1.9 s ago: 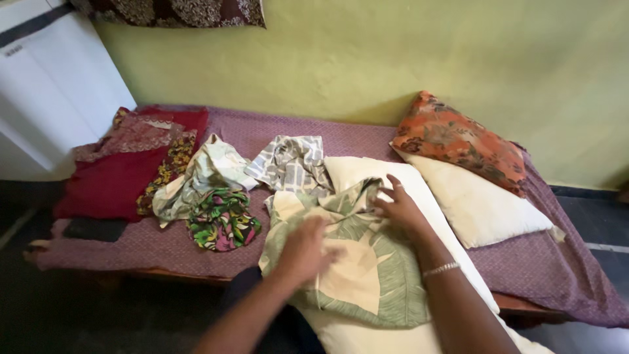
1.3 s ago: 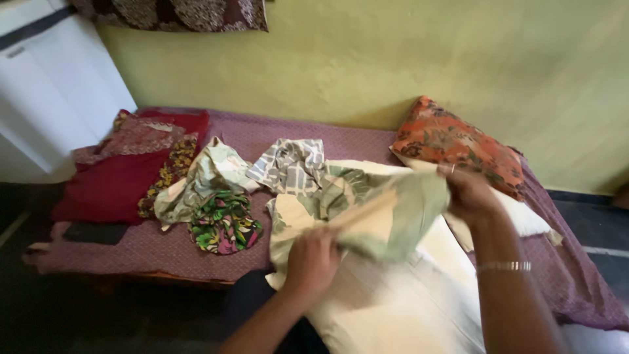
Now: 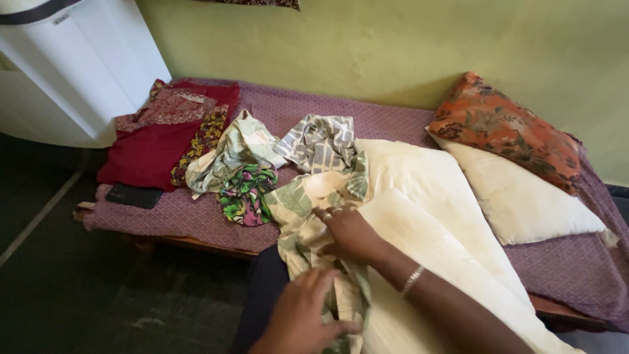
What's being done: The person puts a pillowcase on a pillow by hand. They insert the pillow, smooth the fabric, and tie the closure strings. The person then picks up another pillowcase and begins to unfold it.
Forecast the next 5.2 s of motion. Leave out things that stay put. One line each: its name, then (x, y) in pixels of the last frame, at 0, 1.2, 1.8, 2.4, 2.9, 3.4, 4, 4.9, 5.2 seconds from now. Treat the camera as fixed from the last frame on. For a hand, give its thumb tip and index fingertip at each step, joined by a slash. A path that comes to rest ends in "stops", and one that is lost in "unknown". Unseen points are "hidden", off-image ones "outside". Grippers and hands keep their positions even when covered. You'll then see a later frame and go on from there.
green leaf-print pillowcase: (316, 241) (361, 252) (376, 248) (334, 234) (321, 207) (303, 203) (295, 206) (296, 214) (309, 222)
cream pillow: (432, 290) (452, 303) (475, 286) (541, 256) (426, 268) (402, 273) (400, 271) (404, 250) (418, 253)
left hand: (353, 325)/(333, 273) (323, 259)/(316, 233) (301, 249)/(310, 221) (306, 245)/(309, 209) (310, 236)/(317, 198) (326, 211)/(316, 189) (342, 189)/(339, 187) (334, 191)/(331, 188) (373, 169)/(371, 165)
right hand: (326, 245)/(317, 216) (445, 240)/(445, 242) (502, 239)/(512, 258) (583, 256)/(580, 264) (475, 246)/(481, 238) (391, 259)/(389, 241) (378, 274)/(380, 251) (378, 266)/(376, 217) (376, 258)/(361, 211)

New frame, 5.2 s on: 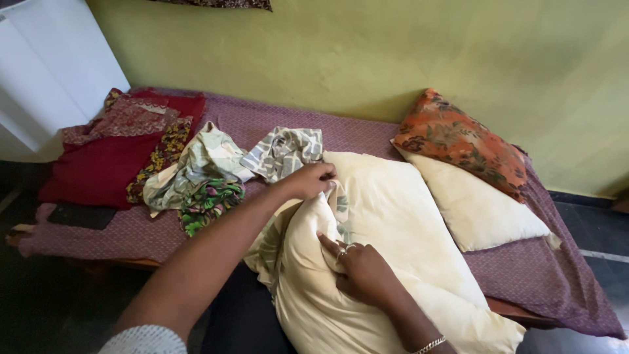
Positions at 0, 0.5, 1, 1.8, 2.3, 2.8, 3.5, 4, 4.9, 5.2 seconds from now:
green leaf-print pillowcase: (270, 241) (274, 216) (278, 221) (285, 226) (279, 235) (301, 203) (367, 208) (370, 225) (379, 243) (383, 242)
cream pillow: (359, 300) (358, 306) (359, 304) (349, 291) (355, 295) (362, 273) (395, 273) (404, 280) (415, 295) (419, 300)
left hand: (334, 184)/(333, 179) (324, 211)/(323, 207) (323, 243)/(323, 239) (250, 286)/(251, 281) (269, 298)/(271, 288) (295, 260)/(260, 237) (330, 285)/(333, 276) (352, 322)/(353, 308) (367, 341)/(366, 333) (365, 352)/(367, 337)
right hand: (337, 278)/(321, 230) (352, 270)/(336, 225) (342, 249)/(348, 224) (370, 191)/(371, 188) (318, 232)/(326, 190) (382, 166)/(378, 163) (435, 213)/(441, 198) (449, 229)/(451, 219) (463, 253)/(464, 252) (466, 269)/(463, 275)

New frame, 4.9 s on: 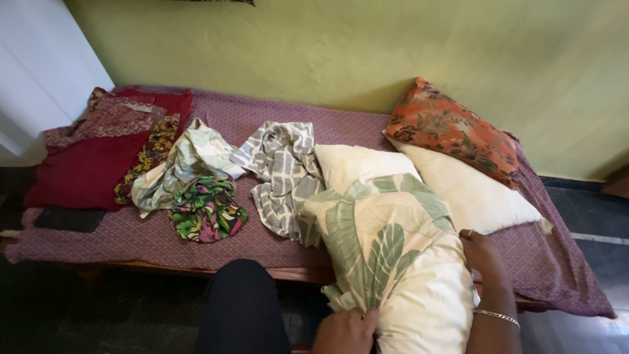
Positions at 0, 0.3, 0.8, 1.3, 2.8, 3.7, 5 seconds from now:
green leaf-print pillowcase: (375, 231) (379, 230) (370, 209) (347, 229) (371, 268) (363, 271) (328, 282)
cream pillow: (413, 280) (417, 285) (420, 279) (348, 305) (343, 352) (342, 343) hidden
left hand: (368, 328)/(366, 320) (366, 339)/(367, 323) (379, 283)/(347, 253) (275, 322)/(269, 312) (353, 315)/(353, 315) (266, 331)/(273, 313) (201, 304)/(203, 292)
right hand: (458, 237)/(459, 236) (461, 253)/(458, 258) (448, 228)/(447, 229) (424, 269)/(419, 266) (429, 347)/(427, 333) (441, 352)/(439, 343) (460, 299)/(453, 291)

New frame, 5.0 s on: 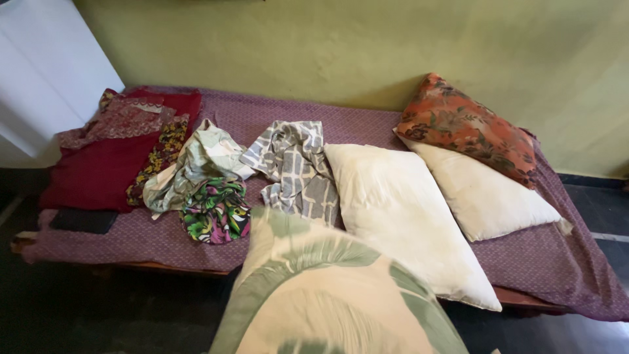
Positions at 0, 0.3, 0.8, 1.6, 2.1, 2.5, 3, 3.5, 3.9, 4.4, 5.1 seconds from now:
green leaf-print pillowcase: (334, 293) (336, 284) (330, 285) (269, 219) (270, 209) (259, 190) (253, 206) (258, 214) (257, 210) (250, 208) (267, 214)
cream pillow: hidden hidden (333, 185) (310, 281) (304, 268) (324, 227) (296, 238) (299, 258) (295, 257) (294, 253) (307, 262)
left hand: (205, 316)/(207, 303) (197, 293)/(200, 281) (193, 109)/(217, 104) (255, 299)/(245, 286) (257, 258)/(252, 251) (260, 236)/(260, 215) (276, 290)/(264, 263) (265, 300)/(253, 279) (257, 289)/(247, 274) (261, 287)/(245, 253) (303, 325)/(295, 321)
right hand: (472, 312)/(465, 303) (470, 273)/(460, 262) (481, 151)/(469, 129) (347, 312)/(348, 269) (326, 281)/(317, 249) (361, 222)/(356, 199) (312, 238)/(314, 212) (268, 273)/(265, 237) (270, 316)/(269, 294) (289, 297)/(283, 291) (307, 321)/(300, 308)

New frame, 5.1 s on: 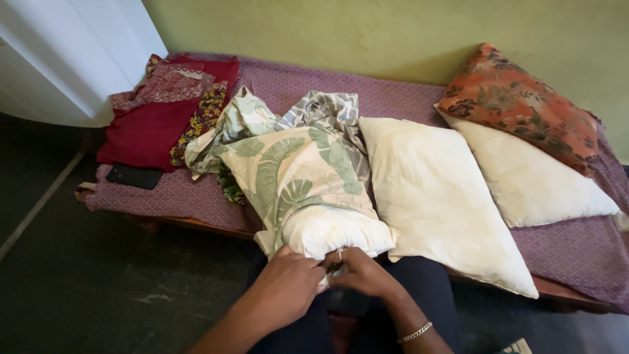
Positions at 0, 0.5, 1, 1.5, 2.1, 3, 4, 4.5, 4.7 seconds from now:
green leaf-print pillowcase: (297, 182) (298, 186) (301, 193) (314, 198) (352, 241) (352, 238) (345, 243) (353, 244) (352, 244)
cream pillow: (332, 231) (337, 229) (331, 223) (327, 215) hidden hidden hidden hidden hidden
left hand: (323, 289)/(316, 284) (336, 254)/(326, 252) (312, 235)/(302, 240) (309, 244)/(287, 246) (312, 280)/(315, 268) (278, 304)/(284, 295) (315, 346)/(318, 336) (301, 289)/(298, 275) (301, 289)/(305, 268)
right hand: (328, 285)/(322, 273) (338, 287)/(330, 279) (382, 267)/(386, 251) (433, 225)/(438, 213) (428, 193)/(441, 191) (445, 255)/(448, 236) (423, 243)/(431, 232) (346, 291)/(344, 253) (348, 299)/(349, 276)

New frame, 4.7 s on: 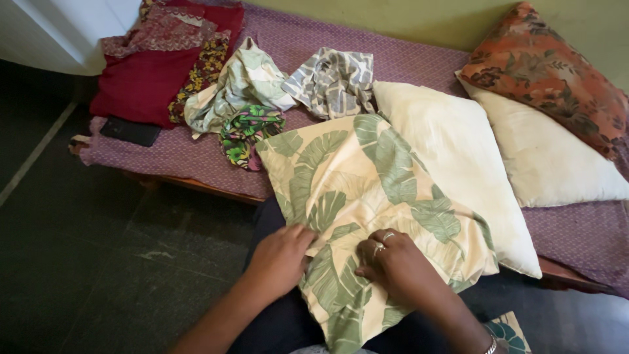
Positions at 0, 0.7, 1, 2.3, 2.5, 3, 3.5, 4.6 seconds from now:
green leaf-print pillowcase: (366, 218) (367, 220) (366, 222) (374, 229) (373, 230) (361, 228) (363, 226) (357, 224)
left hand: (309, 261)/(314, 240) (326, 240)/(320, 240) (326, 251)/(318, 247) (336, 271)/(328, 259) (337, 274)/(341, 250) (321, 262)/(328, 256) (334, 275)/(345, 263) (333, 277)/(326, 260)
right hand: (358, 275)/(360, 251) (361, 276)/(369, 246) (387, 243)/(408, 249) (506, 276)/(497, 263) (507, 285)/(500, 270) (468, 268)/(462, 253) (460, 238)/(465, 207) (423, 212)/(448, 173)

